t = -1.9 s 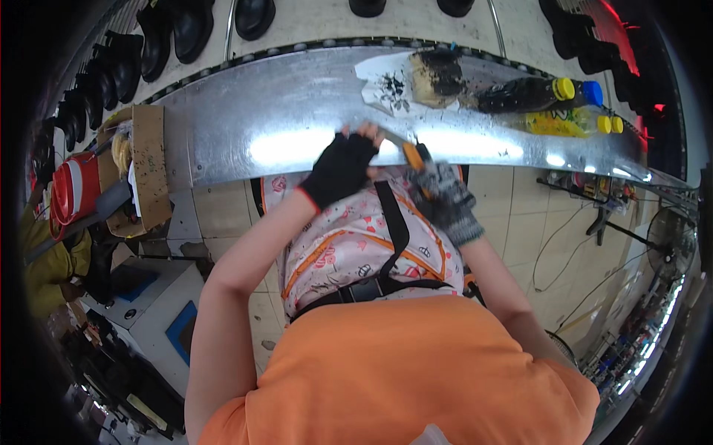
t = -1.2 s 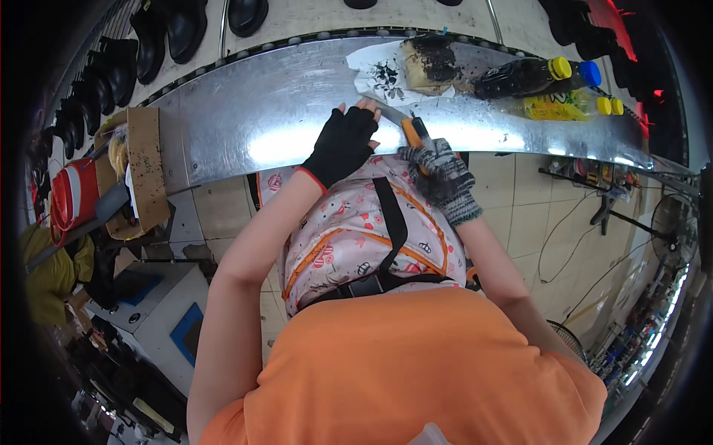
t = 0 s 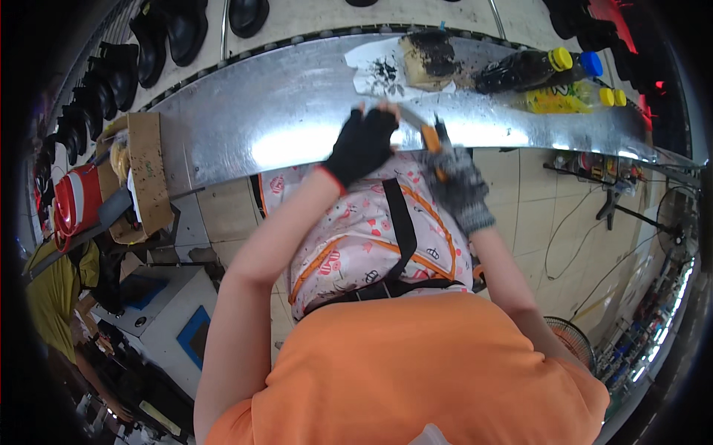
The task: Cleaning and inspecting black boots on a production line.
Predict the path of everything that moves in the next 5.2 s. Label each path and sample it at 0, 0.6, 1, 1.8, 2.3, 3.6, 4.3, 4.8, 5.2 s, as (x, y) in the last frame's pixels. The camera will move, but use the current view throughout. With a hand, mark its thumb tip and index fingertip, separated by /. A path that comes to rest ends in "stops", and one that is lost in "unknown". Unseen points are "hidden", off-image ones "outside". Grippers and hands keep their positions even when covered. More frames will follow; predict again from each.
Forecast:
orange utility knife: (430, 138) (431, 155) (429, 130) (331, 153) (378, 178) (111, 172) hidden hidden hidden
syringe-like applicator with black tip: (442, 133) (445, 152) (442, 126) (347, 145) hidden hidden (348, 78) (347, 77) (351, 72)
black ankle boot with yellow lining: (247, 13) (247, 13) (247, 13) (247, 13) (247, 13) (247, 13) outside (237, 20) (262, 104)
left hand: (392, 149)/(396, 115) (399, 166)/(401, 135) (393, 140)/(394, 109) (299, 126)/(310, 130) (367, 171)/(378, 154) (113, 164)/(98, 174) (285, 1)/outside (255, 37)/(232, 30) (286, 143)/(248, 120)
right hand: (429, 169)/(427, 162) (431, 182)/(429, 174) (429, 166)/(425, 157) (354, 193)/(344, 179) (372, 146)/(362, 126) (408, 116)/(413, 104) (337, 95)/(345, 79) (335, 95)/(351, 77) (355, 88)/(364, 52)

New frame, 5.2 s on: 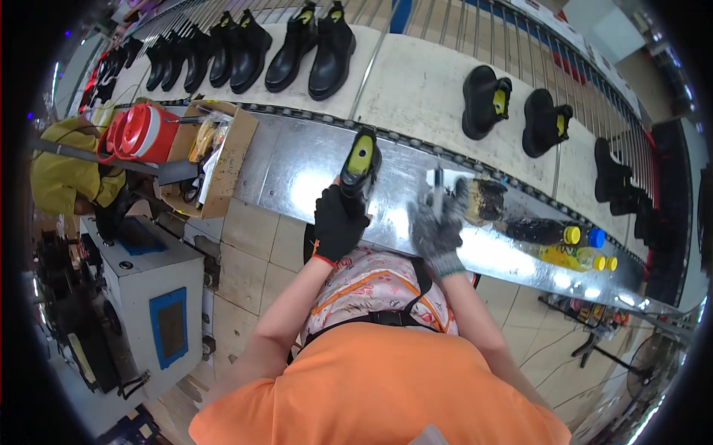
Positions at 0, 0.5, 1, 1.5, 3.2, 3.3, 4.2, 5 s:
syringe-like applicator with black tip: (438, 189) (486, 242) (479, 234) (428, 191) (412, 180) (409, 179) (386, 208) (419, 218)
black ankle boot with yellow lining: (359, 172) (350, 197) (359, 193) (367, 196) (361, 188) (359, 187) (331, 170) (356, 161)
left hand: (363, 214)/(341, 179) (360, 111)/(379, 142) (309, 132)/(335, 174) (319, 142)/(348, 183) (308, 130)/(336, 170) (305, 128)/(334, 169) (266, 116)/(294, 140) (314, 101)/(326, 102)
right hand: (435, 201)/(455, 180) (473, 258)/(494, 238) (474, 251)/(472, 241) (427, 239)/(428, 215) (411, 220)/(414, 206) (409, 218)/(411, 206) (397, 218)/(383, 221) (448, 208)/(421, 219)

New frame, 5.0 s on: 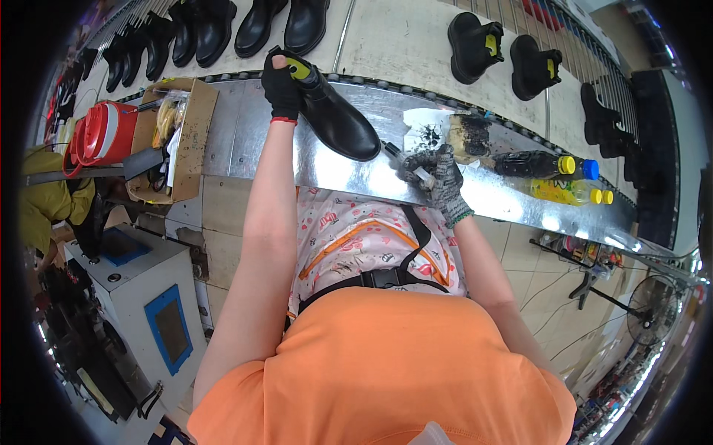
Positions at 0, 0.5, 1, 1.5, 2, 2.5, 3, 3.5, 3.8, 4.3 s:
syringe-like applicator with black tip: (405, 162) (422, 156) (420, 145) (413, 165) (423, 194) (434, 200) (477, 171) (455, 180) stops
black ankle boot with yellow lining: (330, 111) (332, 119) (345, 142) (365, 154) (375, 153) (383, 146) (399, 76) (432, 21) (429, 26) (429, 26)
black ankle boot with yellow lining: (306, 22) (306, 22) (306, 22) (306, 22) (306, 22) (306, 22) (306, 22) (306, 22) (306, 22) (318, 51)
left hand: (278, 55)/(291, 56) (291, 78)/(267, 72) (320, 148)/(276, 135) (348, 191)/(333, 161) (363, 192)/(355, 164) (360, 168)/(365, 161) (380, 90)/(382, 85) (447, 26)/(416, 12) (348, 10)/outside (320, 36)/(297, 30)
right hand: (435, 149)/(407, 164) (438, 145)/(419, 156) (433, 142)/(422, 151) (434, 163)/(416, 175) (437, 206)/(426, 211) (445, 238)/(434, 227) (459, 189)/(479, 168) (439, 182)/(446, 183) stops

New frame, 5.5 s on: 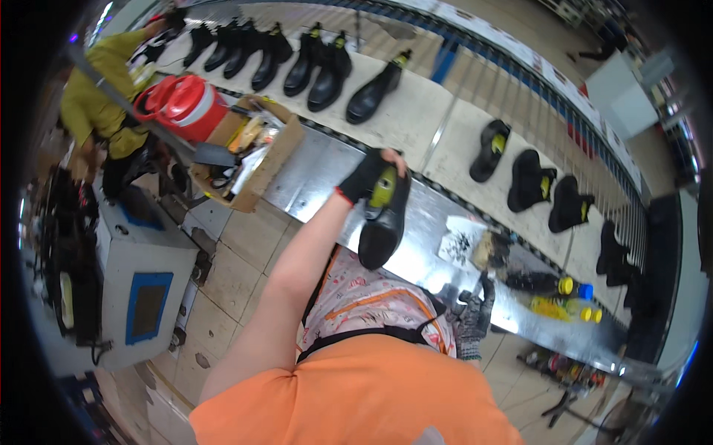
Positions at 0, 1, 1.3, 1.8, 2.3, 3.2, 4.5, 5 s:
syringe-like applicator with black tip: (480, 284) (497, 272) (493, 281) (495, 281) (495, 283) (488, 280) (461, 221) (427, 211)
black ankle boot with yellow lining: (384, 217) (407, 211) (416, 212) (412, 208) (411, 215) (408, 216) (418, 216) (387, 195)
left hand: (387, 150)/(397, 175) (357, 174)/(398, 196) (386, 191)/(413, 205) (397, 192)/(415, 198) (397, 207)/(413, 218) (383, 209)/(402, 217) (367, 200)/(397, 217) (319, 154)/(365, 181)
right hand: (477, 293)/(490, 279) (490, 290)/(497, 278) (489, 296)/(506, 283) (485, 294)/(507, 280) (481, 295)/(503, 279) (479, 291)/(496, 276) (458, 261)/(464, 243) (427, 245)/(421, 240)

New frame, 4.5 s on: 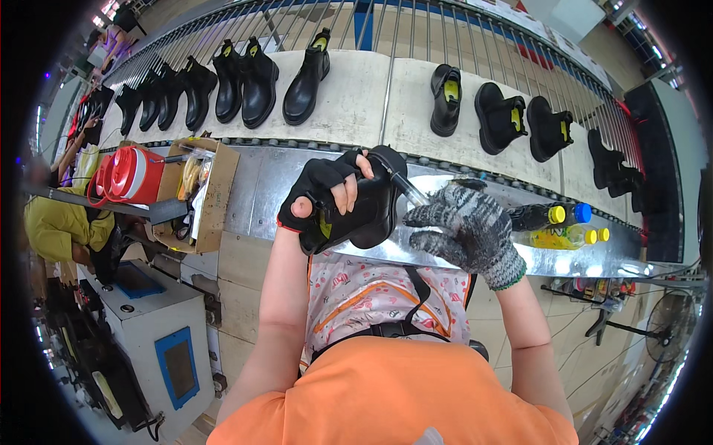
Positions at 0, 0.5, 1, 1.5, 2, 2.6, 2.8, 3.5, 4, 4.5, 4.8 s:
syringe-like applicator with black tip: (410, 190) (376, 189) (382, 208) (394, 218) (403, 216) (409, 197) (405, 197) (392, 218) (414, 240) (470, 232) (465, 247)
black ankle boot with yellow lining: (359, 202) (325, 188) (316, 183) (323, 180) (331, 177) (356, 193) (359, 198) (355, 201) (360, 199) (352, 208) (355, 206)
left hand: (284, 212)/(337, 211) (238, 178)/(295, 184) (229, 161)/(272, 165) (235, 138)/(273, 145) (270, 144)/(271, 140) (339, 195)/(294, 181) (343, 210)/(302, 198) (342, 242)/(334, 224) (360, 235)/(350, 214) (341, 236)/(349, 226) (346, 256)/(338, 227)
right hand: (420, 236)/(421, 213) (388, 225)/(379, 222) (397, 221)/(393, 228) (404, 226)/(395, 229) (411, 222)/(404, 221) (414, 208)/(411, 202) (409, 207)/(404, 205) (402, 226)/(394, 222) (421, 267)/(418, 264) (467, 248)/(477, 223) (451, 257)/(458, 247)

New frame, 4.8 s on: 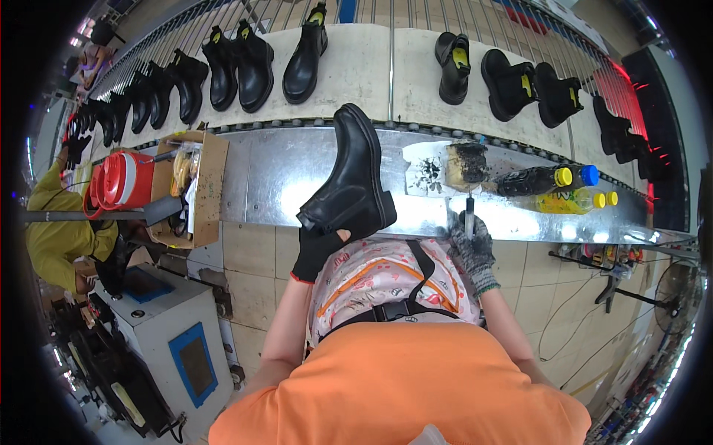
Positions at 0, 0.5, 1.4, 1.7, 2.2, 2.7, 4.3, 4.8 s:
syringe-like applicator with black tip: (470, 216) (467, 211) (475, 207) (469, 204) (471, 215) (473, 214) (470, 204) (471, 200)
black ankle boot with yellow lining: (351, 180) (347, 173) (357, 162) (387, 60) (408, 57) stops
black ankle boot with yellow lining: (305, 57) (305, 57) (305, 57) (305, 57) (305, 57) (312, 56) (322, 188) (317, 188)
left hand: (346, 233)/(335, 204) (337, 237)/(329, 208) (342, 205)/(335, 178) (385, 76)/(364, 62) (358, 56)/(322, 40) (324, 83)/(295, 68) (319, 114)/(321, 115) (304, 105)/(297, 98)
right hand: (456, 227)/(464, 216) (450, 223)/(451, 219) (457, 217)/(460, 210) (453, 213)/(457, 207) (454, 219)/(457, 216) (454, 219)/(459, 214) (456, 205)/(458, 202) (456, 205)/(460, 202)

